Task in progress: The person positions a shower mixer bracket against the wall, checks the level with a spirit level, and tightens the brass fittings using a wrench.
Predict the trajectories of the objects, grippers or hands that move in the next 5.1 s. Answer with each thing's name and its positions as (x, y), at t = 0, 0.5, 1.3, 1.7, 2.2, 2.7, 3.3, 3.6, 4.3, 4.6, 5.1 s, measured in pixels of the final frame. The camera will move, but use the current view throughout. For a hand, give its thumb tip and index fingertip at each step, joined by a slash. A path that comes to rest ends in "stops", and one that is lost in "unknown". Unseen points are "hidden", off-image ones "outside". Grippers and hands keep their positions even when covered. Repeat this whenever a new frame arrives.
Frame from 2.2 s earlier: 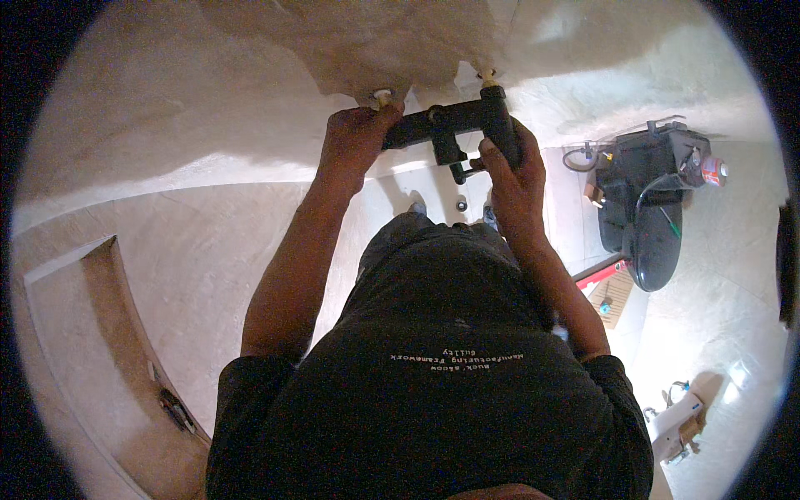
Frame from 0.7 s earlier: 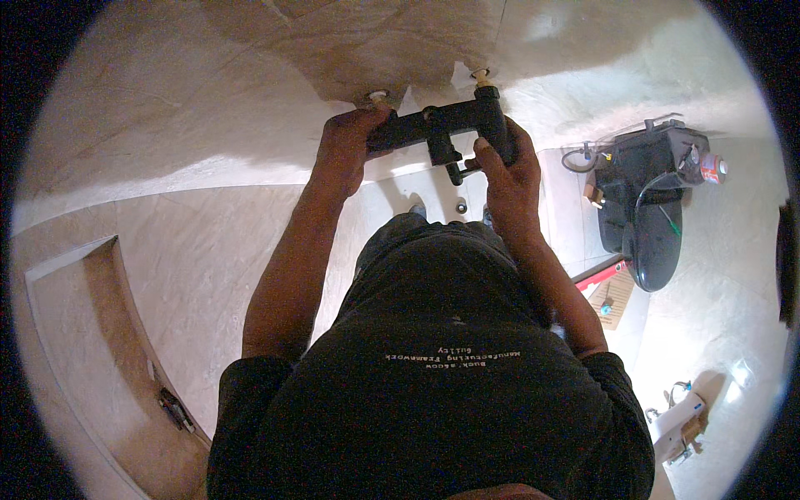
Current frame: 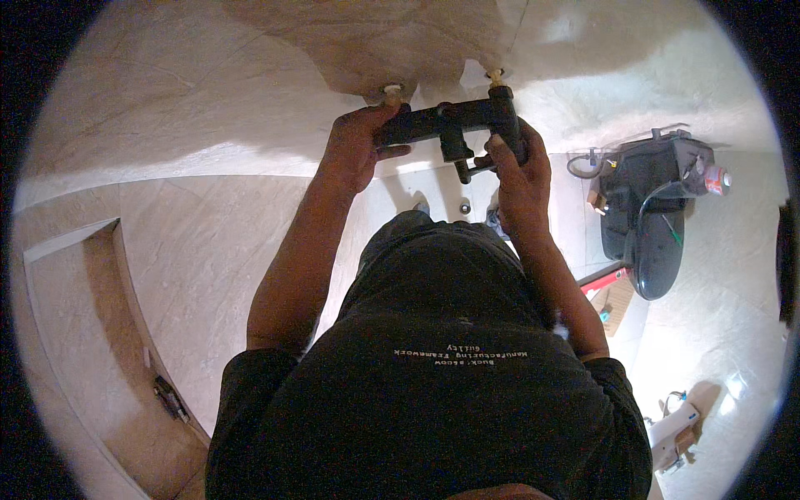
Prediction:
left hand: (385, 95)/(403, 109) (388, 106)/(413, 109) (406, 104)/(421, 130) (406, 102)/(417, 125) (389, 98)/(410, 110) (393, 99)/(410, 108) (391, 99)/(406, 109) (395, 102)/(410, 113) (390, 100)/(409, 112) (402, 108)/(407, 119) (408, 106)/(412, 120)

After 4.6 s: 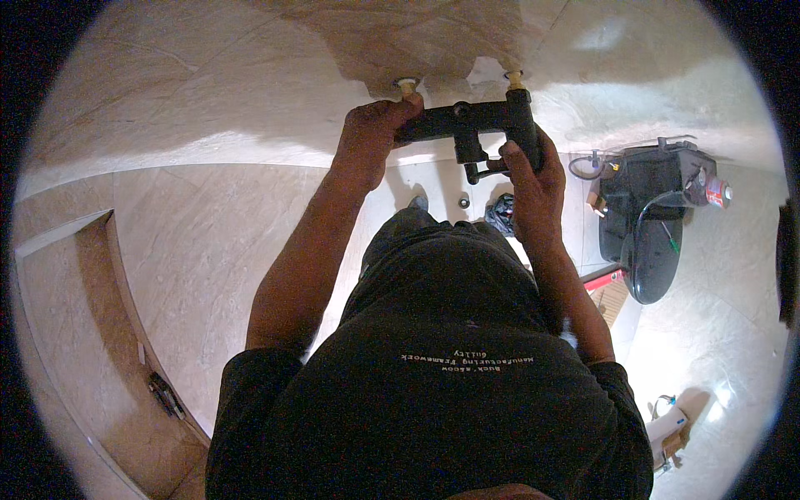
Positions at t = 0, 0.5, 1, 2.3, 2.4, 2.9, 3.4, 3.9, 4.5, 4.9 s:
black shower mixer: (468, 120) (467, 121) (473, 130) (464, 210) (451, 220) (426, 255) (411, 258) (410, 275) (411, 293) (403, 305)
open-end wrench: hidden hidden hidden hidden hidden hidden hidden hidden (500, 256) (485, 175)
left hand: (413, 103)/(417, 113) (419, 100)/(422, 115) (410, 115)/(437, 121) (420, 194)/(429, 184) (414, 204)/(420, 196) (408, 239)/(409, 239) (401, 231)/(416, 229) (400, 251)/(413, 250) (399, 269)/(413, 269) (382, 275)/(397, 271)
right hand: (509, 146)/(517, 126) (509, 149)/(519, 128) (515, 153)/(522, 130) (484, 237)/(493, 222) (470, 247)/(479, 236) (437, 261)/(447, 257) (476, 262)/(474, 264) (493, 234)/(498, 241) (493, 260)/(495, 258) (485, 180)/(483, 176)

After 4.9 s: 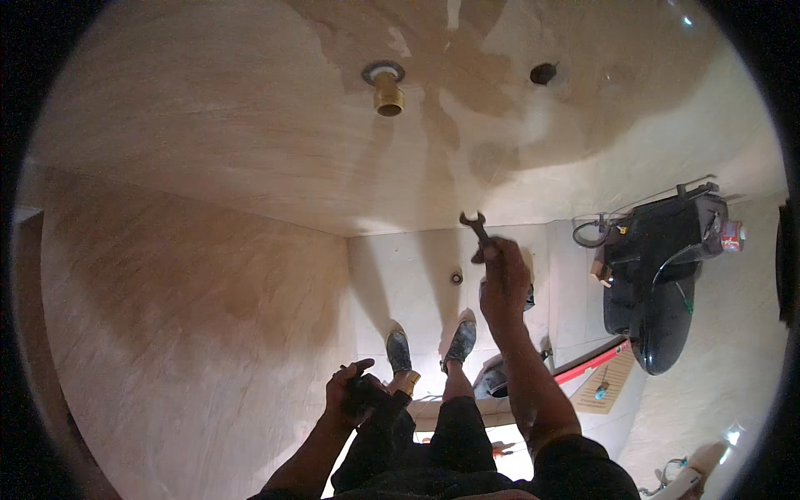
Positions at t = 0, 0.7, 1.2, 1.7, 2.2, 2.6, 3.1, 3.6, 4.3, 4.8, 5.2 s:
black shower mixer: (375, 404) (377, 413) (369, 410) (365, 409) (371, 409) (373, 407) (373, 405) (373, 407) (416, 307) (478, 222) (480, 181)
open-end wrench: (485, 244) (439, 142) (424, 129) (429, 121) (441, 108) (443, 108) (445, 107) (442, 107) (550, 327) (591, 251) (596, 209)
brass threaded fitting: (388, 95) (388, 95) (388, 95) (388, 80) (383, 74) (389, 74) (388, 71) (385, 79) (377, 89) stops
left hand: (350, 367)/(369, 362) (339, 374)/(362, 371) (333, 373)/(353, 368) (327, 371)/(348, 367) (331, 369)/(353, 366) (333, 365)/(356, 362) (334, 364)/(355, 361) (333, 367)/(355, 363) (344, 285)/(360, 269) (368, 185)/(396, 172) (357, 152)/(393, 157)
right hand: (485, 250)/(482, 244) (443, 152)/(438, 151) (425, 135)/(422, 123) (432, 129)/(428, 120) (450, 119)/(450, 108) (454, 120)/(453, 107) (459, 117)/(457, 107) (462, 118)/(457, 108) (517, 330)/(502, 336) (542, 261)/(537, 245) (551, 215)/(545, 209)

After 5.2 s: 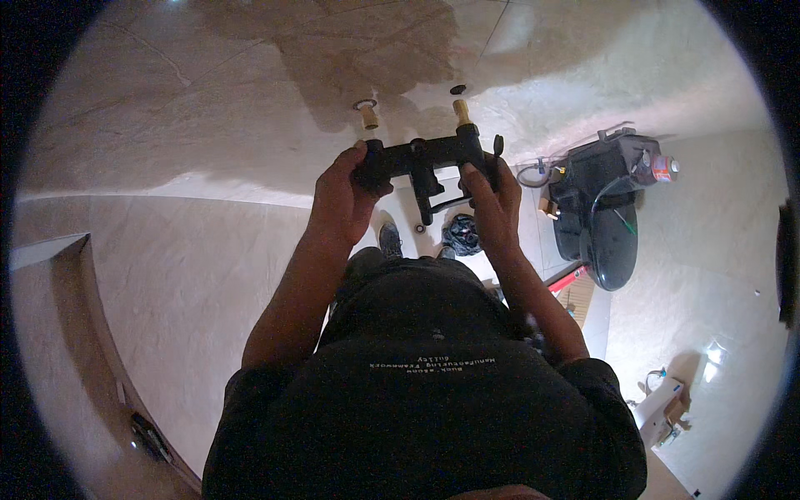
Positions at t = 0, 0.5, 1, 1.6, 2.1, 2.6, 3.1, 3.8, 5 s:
black shower mixer: (428, 155) (424, 139) (423, 139) (423, 141) (424, 139) (423, 138) (424, 140) (413, 167) (317, 250)
open-end wrench: (496, 162) (494, 143) (492, 140) (488, 142) (489, 138) (491, 134) (491, 137) (478, 170) (394, 120)
left hand: (356, 146)/(375, 146) (365, 143)/(375, 141) (375, 144)/(382, 142) (364, 133)/(377, 135) (386, 154)/(381, 137) (364, 137)/(371, 133) (362, 132)/(377, 134) (370, 150)/(380, 152) (275, 225)/(291, 225)
right hand: (468, 169)/(468, 166) (469, 150)/(466, 150) (466, 150)/(467, 146) (464, 154)/(466, 151) (464, 152)/(464, 148) (466, 148)/(465, 145) (466, 152)/(466, 147) (451, 186)/(460, 181) (406, 127)/(400, 118)

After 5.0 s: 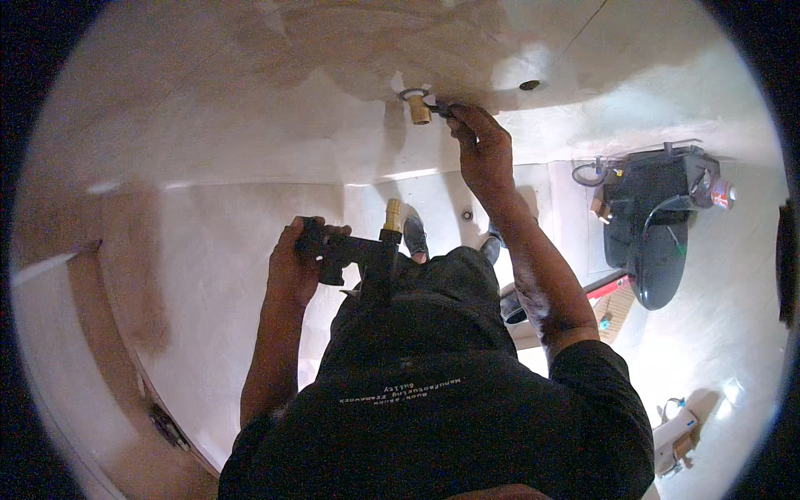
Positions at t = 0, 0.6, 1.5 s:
black shower mixer: (350, 250) (338, 254) (329, 256)
left hand: (305, 222)/(323, 220) (291, 219)/(313, 224) (284, 224)/(306, 230)
right hand: (458, 121)/(451, 109) (439, 125)/(442, 110) (439, 116)/(435, 112)

